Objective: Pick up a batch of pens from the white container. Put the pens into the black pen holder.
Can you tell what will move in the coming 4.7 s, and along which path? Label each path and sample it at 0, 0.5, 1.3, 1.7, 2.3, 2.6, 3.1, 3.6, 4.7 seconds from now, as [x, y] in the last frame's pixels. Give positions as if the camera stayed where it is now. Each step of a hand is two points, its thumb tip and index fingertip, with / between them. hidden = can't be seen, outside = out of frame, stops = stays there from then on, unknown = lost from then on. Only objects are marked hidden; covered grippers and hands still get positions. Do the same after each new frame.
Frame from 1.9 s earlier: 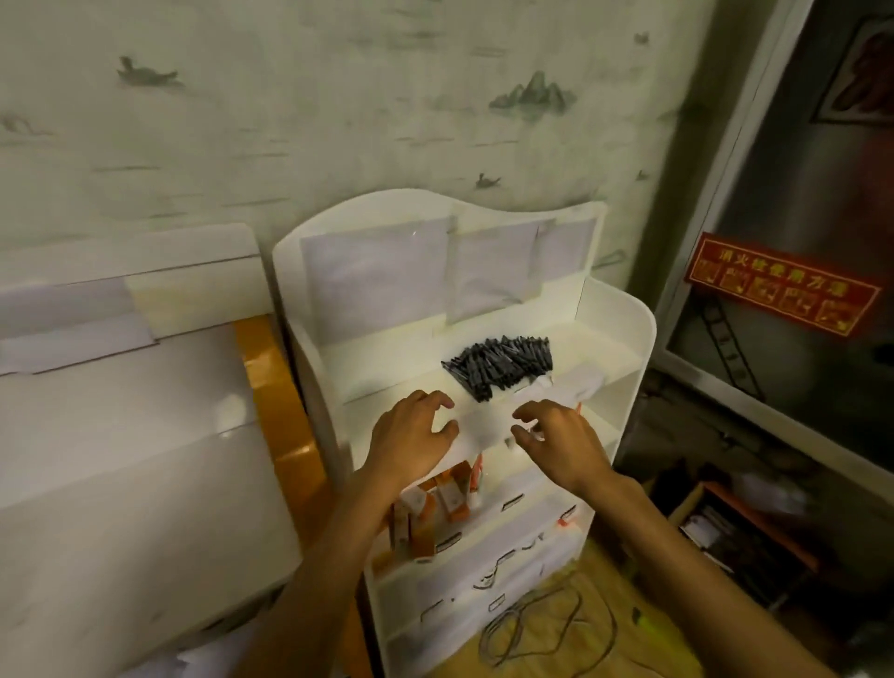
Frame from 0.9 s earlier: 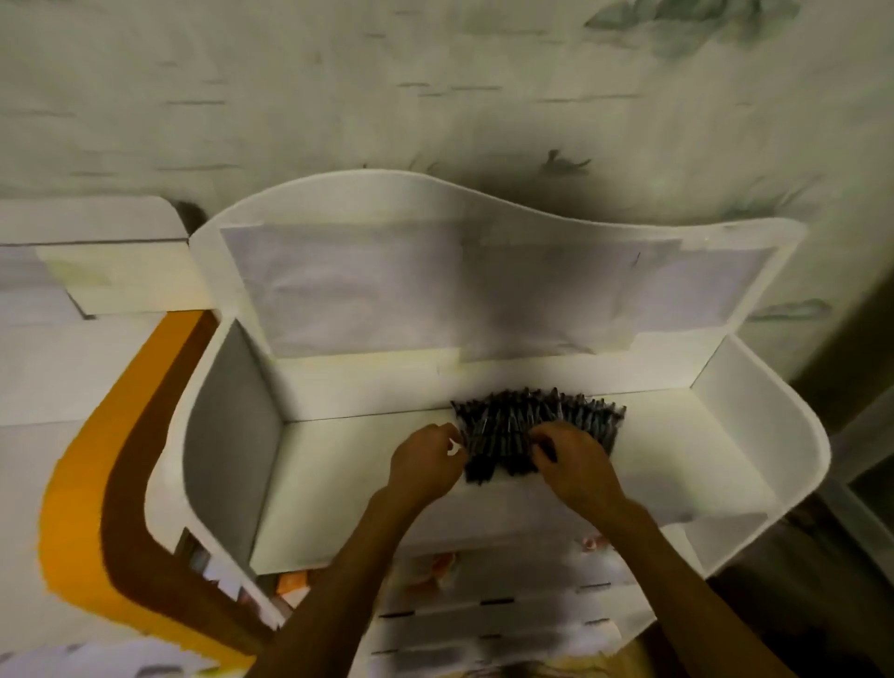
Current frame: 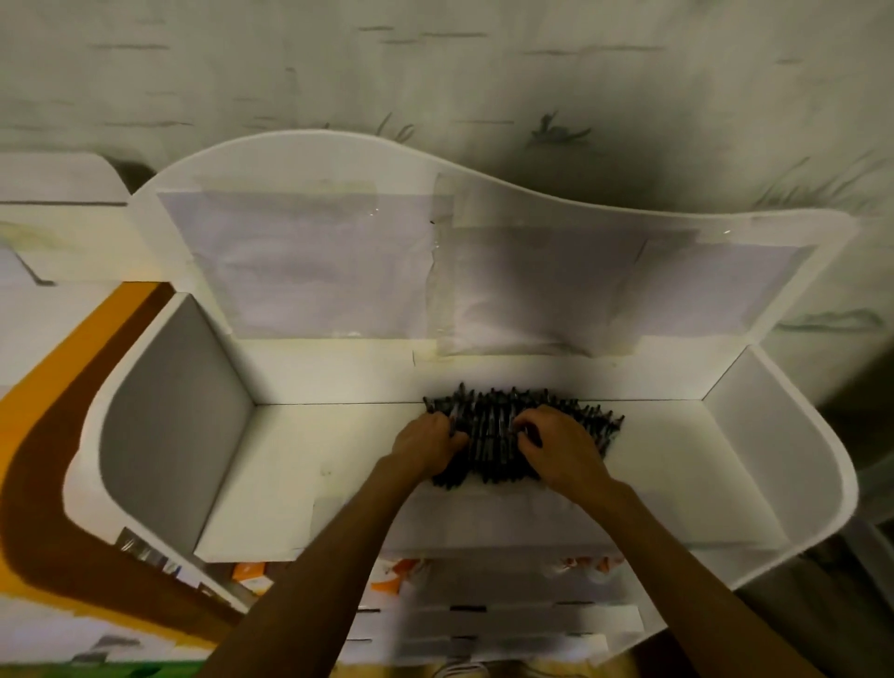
bunch of black pens: [444, 417] [398, 417] [382, 401] [370, 390] [386, 415] [385, 414] [369, 386] [255, 370] outside
left hand: [461, 433]/[446, 447] [415, 425]/[393, 437] [390, 424]/[384, 419] [400, 387]/[396, 411] [405, 422]/[399, 432] [405, 430]/[395, 444] [396, 397]/[378, 398] [292, 378]/[291, 421] outside
right hand: [520, 429]/[514, 424] [527, 429]/[520, 421] [503, 418]/[495, 413] [496, 412]/[487, 406] [504, 405]/[492, 402] [501, 399]/[488, 396] [472, 393]/[462, 386] [358, 368]/[346, 356] outside

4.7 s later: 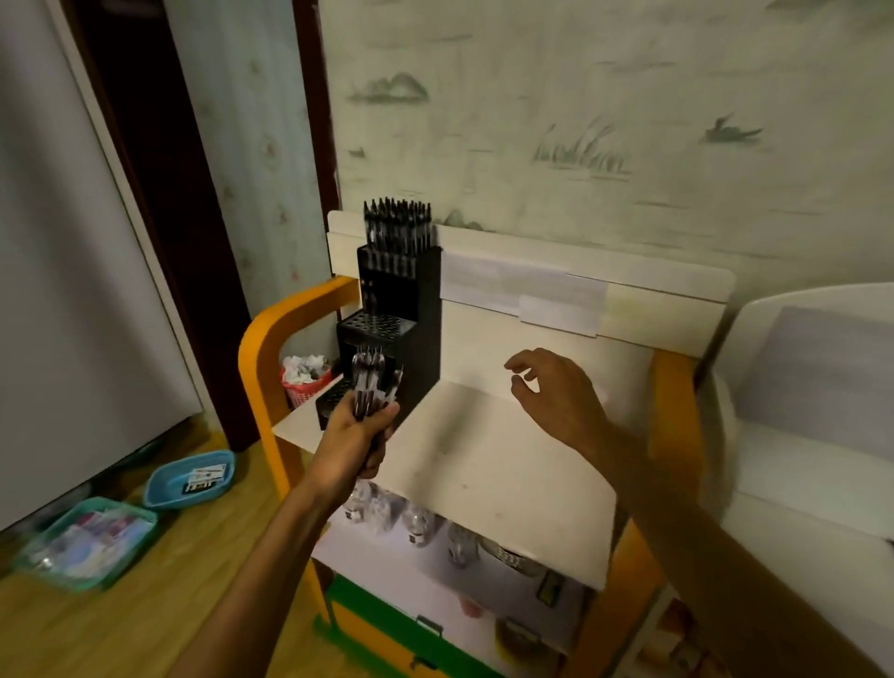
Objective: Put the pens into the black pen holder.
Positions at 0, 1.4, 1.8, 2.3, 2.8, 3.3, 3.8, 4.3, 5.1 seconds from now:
bunch of black pens: [372, 384] [340, 281] [345, 278] [331, 269] [332, 264] [345, 270] [344, 272] [335, 265] [346, 268]
black pen: hidden hidden [355, 275] [366, 282] [368, 294] [358, 302] [358, 302] [358, 302] hidden
black pen: hidden hidden hidden hidden hidden hidden [365, 273] [381, 285] [374, 304]
left hand: [396, 405]/[386, 413] [346, 296]/[346, 294] [352, 291]/[357, 291] [338, 280]/[338, 285] [336, 274]/[337, 280] [343, 282]/[350, 286] [348, 280]/[352, 278] [335, 276]/[340, 284] [345, 277]/[348, 284]
right hand: [515, 379]/[507, 370] [392, 302]/[396, 295] [362, 279]/[363, 282] [383, 262]/[389, 264] [378, 279]/[386, 280] [368, 276]/[368, 280] [375, 256]/[375, 264] [386, 265]/[390, 271] [382, 281]/[381, 292]

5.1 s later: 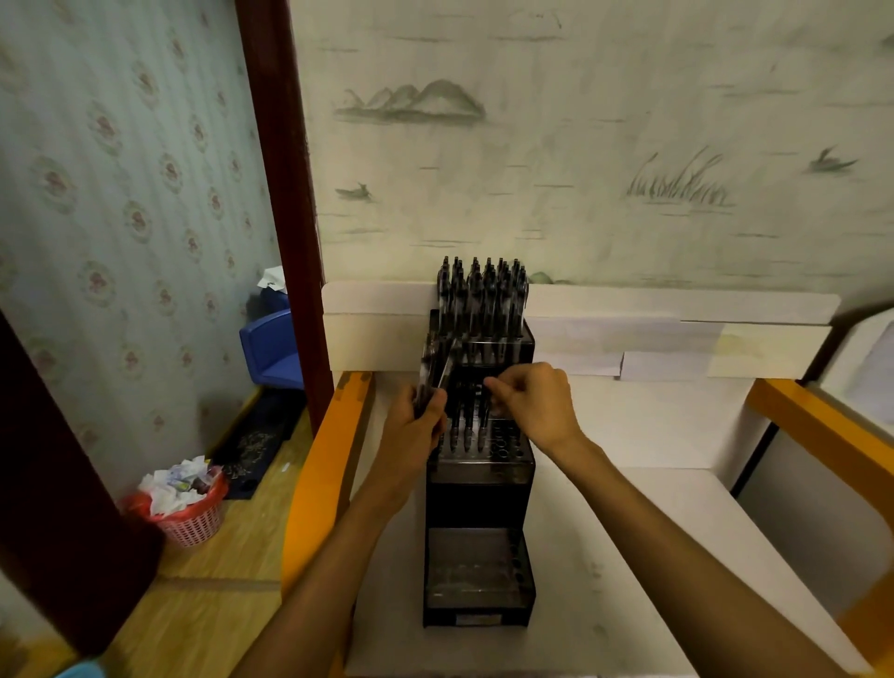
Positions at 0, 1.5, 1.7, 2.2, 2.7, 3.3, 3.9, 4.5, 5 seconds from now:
black pen: hidden [504, 392] [501, 402] [495, 418] hidden hidden hidden hidden hidden
black pen: hidden hidden hidden hidden [473, 375] [523, 386] [515, 416] hidden hidden
left hand: [440, 391]/[445, 399] [421, 393]/[441, 402] [422, 396]/[435, 408] [429, 395]/[447, 399] [451, 396]/[467, 400] [426, 391]/[437, 399] [434, 392]/[445, 405] [444, 397]/[458, 412] [419, 402]/[418, 389]
right hand: [486, 380]/[489, 397] [508, 365]/[507, 363] [507, 371]/[507, 373] [503, 391]/[506, 397] [491, 374]/[483, 368] [522, 357]/[525, 357] [511, 387]/[516, 391] [459, 369]/[455, 370] [466, 361]/[466, 361]

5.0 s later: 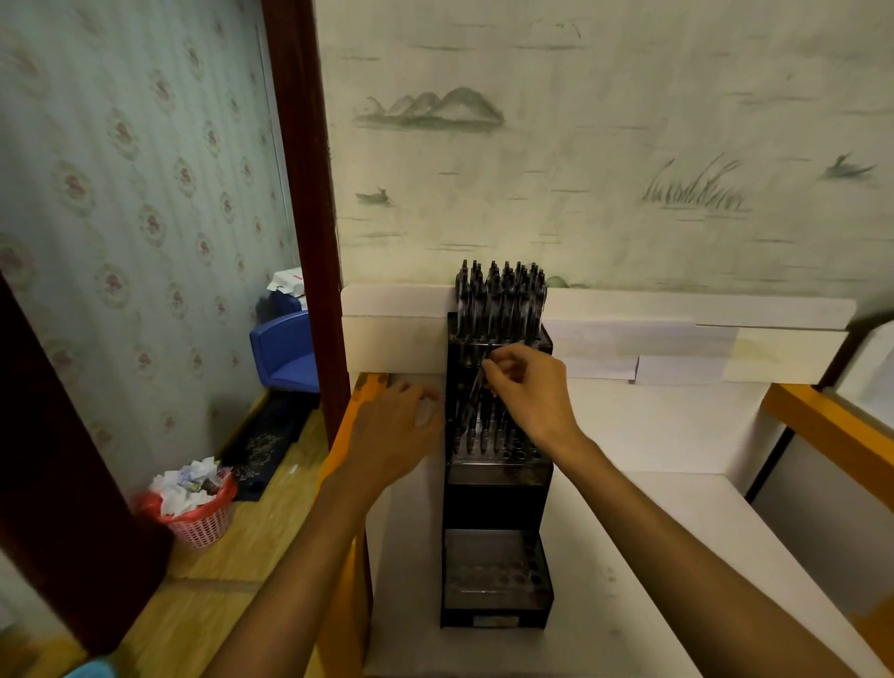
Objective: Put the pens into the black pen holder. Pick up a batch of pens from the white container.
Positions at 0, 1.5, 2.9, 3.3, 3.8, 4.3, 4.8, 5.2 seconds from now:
left hand: [439, 403]/[437, 390] [630, 416]/[632, 400] outside outside outside outside outside outside
right hand: [486, 362]/[485, 363] [648, 425]/[647, 410] outside outside outside outside outside outside

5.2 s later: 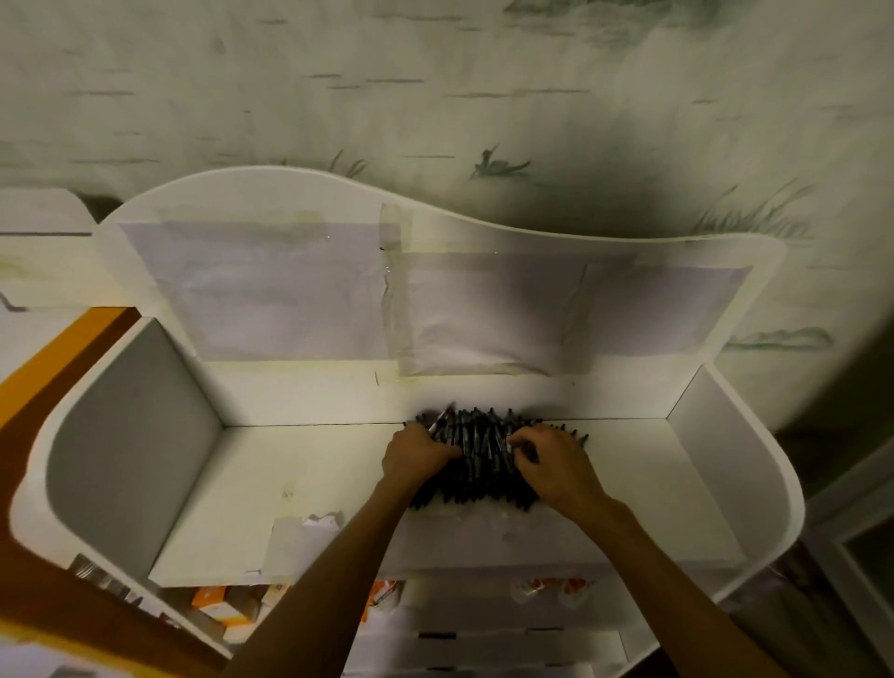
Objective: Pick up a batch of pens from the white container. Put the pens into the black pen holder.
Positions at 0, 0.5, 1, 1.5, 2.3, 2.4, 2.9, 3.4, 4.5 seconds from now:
bunch of black pens: [437, 428] [430, 420] [443, 423] [383, 407] [320, 428] [311, 422] [113, 431] outside outside
left hand: [462, 450]/[437, 446] [438, 427]/[430, 442] [476, 443]/[458, 433] [400, 428]/[402, 426] [346, 445]/[341, 451] [337, 448]/[332, 442] [155, 424]/[161, 450] outside outside
right hand: [514, 446]/[508, 441] [521, 446]/[513, 440] [516, 442]/[509, 439] [494, 436]/[486, 432] [464, 427]/[456, 423] [448, 423]/[440, 418] [256, 411]/[247, 402] outside outside

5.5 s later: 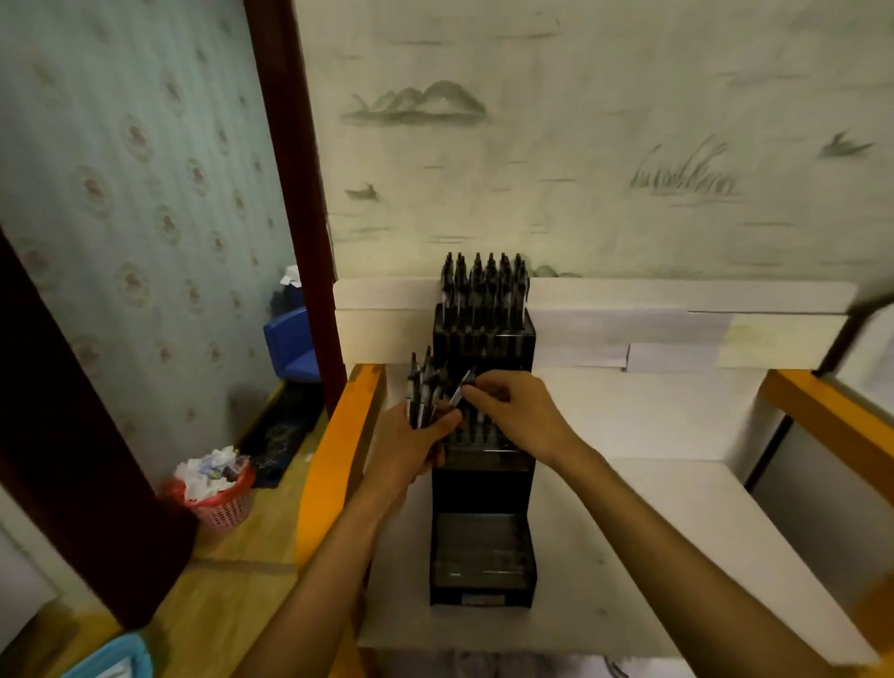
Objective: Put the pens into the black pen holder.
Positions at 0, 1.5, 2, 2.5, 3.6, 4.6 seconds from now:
bunch of black pens: [423, 393] [407, 379] [411, 387] [402, 383] [400, 376] [431, 377]
black pen: [460, 391] [461, 420] hidden hidden hidden hidden
black pen: hidden hidden [442, 381] [478, 376] [476, 414] hidden
black pen: hidden hidden hidden hidden [429, 362] [474, 361]
left hand: [453, 409]/[452, 406] [417, 392]/[420, 395] [435, 396]/[437, 392] [415, 392]/[413, 393] [412, 387]/[422, 387] [445, 376]/[455, 380]
right hand: [466, 388]/[465, 395] [458, 391]/[474, 414] [454, 364]/[451, 371] [496, 346]/[495, 346] [475, 386]/[477, 385] [476, 352]/[477, 353]

